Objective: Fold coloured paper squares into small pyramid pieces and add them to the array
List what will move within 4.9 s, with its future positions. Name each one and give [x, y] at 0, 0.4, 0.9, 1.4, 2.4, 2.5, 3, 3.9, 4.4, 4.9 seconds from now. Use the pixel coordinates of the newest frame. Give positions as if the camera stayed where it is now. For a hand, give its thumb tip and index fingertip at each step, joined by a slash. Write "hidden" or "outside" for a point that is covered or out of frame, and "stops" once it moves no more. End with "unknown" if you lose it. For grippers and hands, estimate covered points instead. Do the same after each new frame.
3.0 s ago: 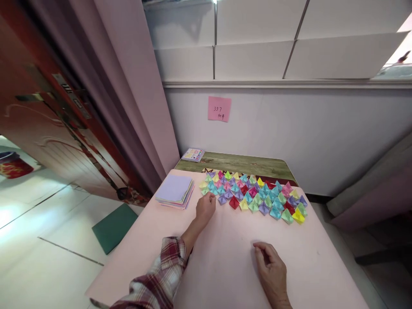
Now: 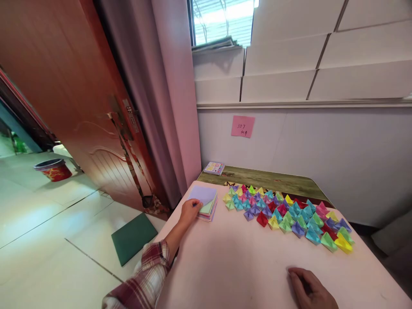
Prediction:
lavender paper square: [203, 197] [225, 200] [269, 269] [265, 265] [267, 274] [268, 273] [266, 272] [271, 278] [266, 290] outside
left hand: [202, 203]/[201, 206] [226, 218]/[230, 218] [245, 283]/[259, 283] [248, 279]/[255, 270] [247, 274]/[257, 273] [248, 279]/[258, 271] [254, 288]/[266, 275] [258, 261]/[254, 264] [268, 277]/[262, 266] [260, 270]/[270, 283]
right hand: [292, 275]/[292, 273] [295, 277]/[295, 273] [297, 287]/[283, 262] [289, 286]/[285, 280] [298, 291]/[280, 279] [299, 292]/[280, 277] [288, 290]/[276, 278] [285, 287]/[285, 274] [291, 308]/[285, 289] [296, 302]/[295, 301]

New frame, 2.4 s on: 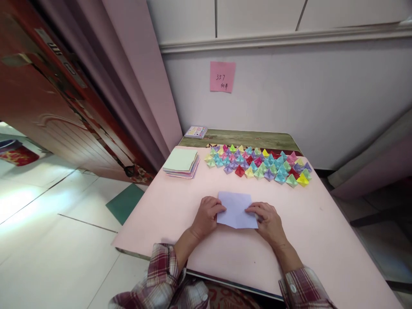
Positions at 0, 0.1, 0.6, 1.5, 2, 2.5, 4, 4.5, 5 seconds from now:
lavender paper square: [236, 210] [236, 209] [235, 209] [235, 211] [228, 218] [236, 230] [241, 220] [242, 223] [248, 235]
left hand: [219, 213]/[227, 211] [220, 216]/[228, 210] [225, 221]/[235, 211] [226, 201]/[224, 204] [230, 209]/[229, 204] [222, 205]/[233, 213] [246, 223]/[250, 226] [256, 241]/[254, 235] [241, 218]/[243, 222]
right hand: [259, 217]/[246, 211] [259, 217]/[246, 211] [251, 218]/[242, 212] [245, 215]/[249, 207] [247, 227]/[246, 216] [250, 221]/[251, 222] [259, 240]/[260, 240] [259, 237]/[261, 225] [256, 240]/[254, 246]

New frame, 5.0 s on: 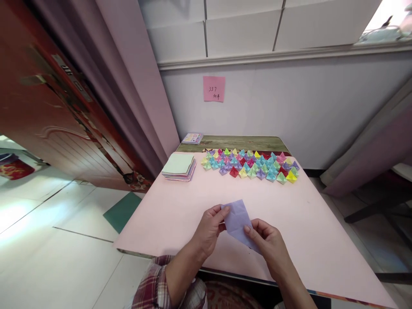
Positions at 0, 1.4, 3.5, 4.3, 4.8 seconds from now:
lavender paper square: [239, 223] [239, 241] stops
left hand: [232, 208]/[234, 213] [236, 216]/[232, 220] [238, 229]/[243, 235] [237, 228]/[239, 234] [237, 229]/[234, 233]

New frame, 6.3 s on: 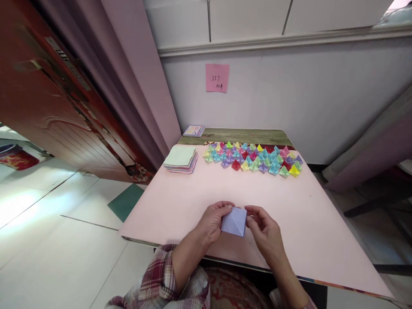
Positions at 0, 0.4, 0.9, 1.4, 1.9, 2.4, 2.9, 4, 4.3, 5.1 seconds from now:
lavender paper square: [235, 221] [236, 214] [232, 203] [235, 205] [233, 206] [234, 205] [238, 208] [232, 204] [236, 209] [237, 219]
left hand: [235, 206]/[233, 205] [238, 202]/[234, 198] [228, 197]/[228, 196] [234, 208]/[233, 199] [231, 199]/[229, 200] [230, 200]/[231, 195] [233, 205]/[235, 205] [229, 196]/[229, 199] [235, 204]/[232, 207] [236, 213]/[238, 212]
right hand: [249, 217]/[246, 210] [242, 206]/[242, 210] [237, 214]/[237, 197] [242, 203]/[240, 201] [238, 211]/[239, 203] [241, 214]/[241, 201] [246, 206]/[246, 208] [239, 208]/[238, 211] [239, 208]/[236, 205] [250, 208]/[246, 211]

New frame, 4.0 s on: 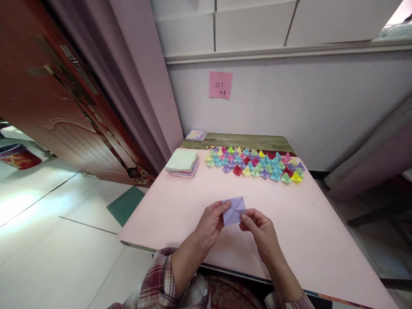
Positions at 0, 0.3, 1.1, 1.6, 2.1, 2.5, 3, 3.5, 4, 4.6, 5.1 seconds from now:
lavender paper square: [234, 211] [238, 216] [239, 227] [239, 228] [238, 225] [237, 227] [241, 216] [239, 226] [242, 214] stops
left hand: [232, 203]/[232, 205] [237, 211]/[234, 214] [238, 221]/[240, 219] [239, 221]/[240, 220] [239, 220]/[234, 221] [241, 222]/[236, 212] [242, 221]/[237, 217] [238, 211]/[235, 218] [244, 226]/[236, 222] [245, 222]/[239, 215] [240, 212]/[239, 218]
right hand: [242, 216]/[241, 218] [242, 216]/[239, 212] [252, 216]/[249, 219] [252, 216]/[251, 221] [259, 211]/[249, 216] [244, 223]/[241, 229] [246, 220]/[246, 223] [243, 223]/[246, 229] [248, 216]/[246, 222] [250, 216]/[248, 221] [248, 221]/[246, 224]

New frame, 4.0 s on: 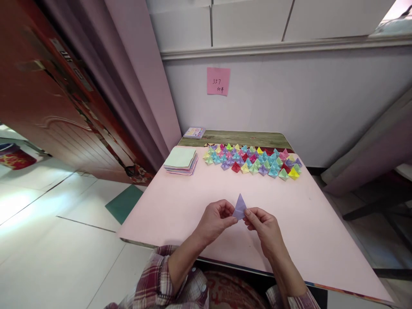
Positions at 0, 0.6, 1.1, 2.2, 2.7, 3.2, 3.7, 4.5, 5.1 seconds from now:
lavender paper square: [239, 209] [242, 207] [239, 208] [238, 216] [240, 214] [240, 212] [239, 211] [240, 216] [239, 223]
left hand: [242, 220]/[234, 217] [243, 217]/[237, 209] [238, 207]/[237, 213] [243, 218]/[235, 203] [245, 218]/[242, 219] [238, 214]/[244, 217] [240, 214]/[241, 216] [241, 218]/[242, 214] [243, 220]/[243, 224]
right hand: [246, 210]/[244, 216] [248, 211]/[246, 216] [246, 215]/[244, 218] [242, 217]/[245, 218] [243, 217]/[239, 209] [250, 218]/[240, 217] [243, 217]/[243, 208] [246, 220]/[242, 212] [244, 222]/[239, 222]

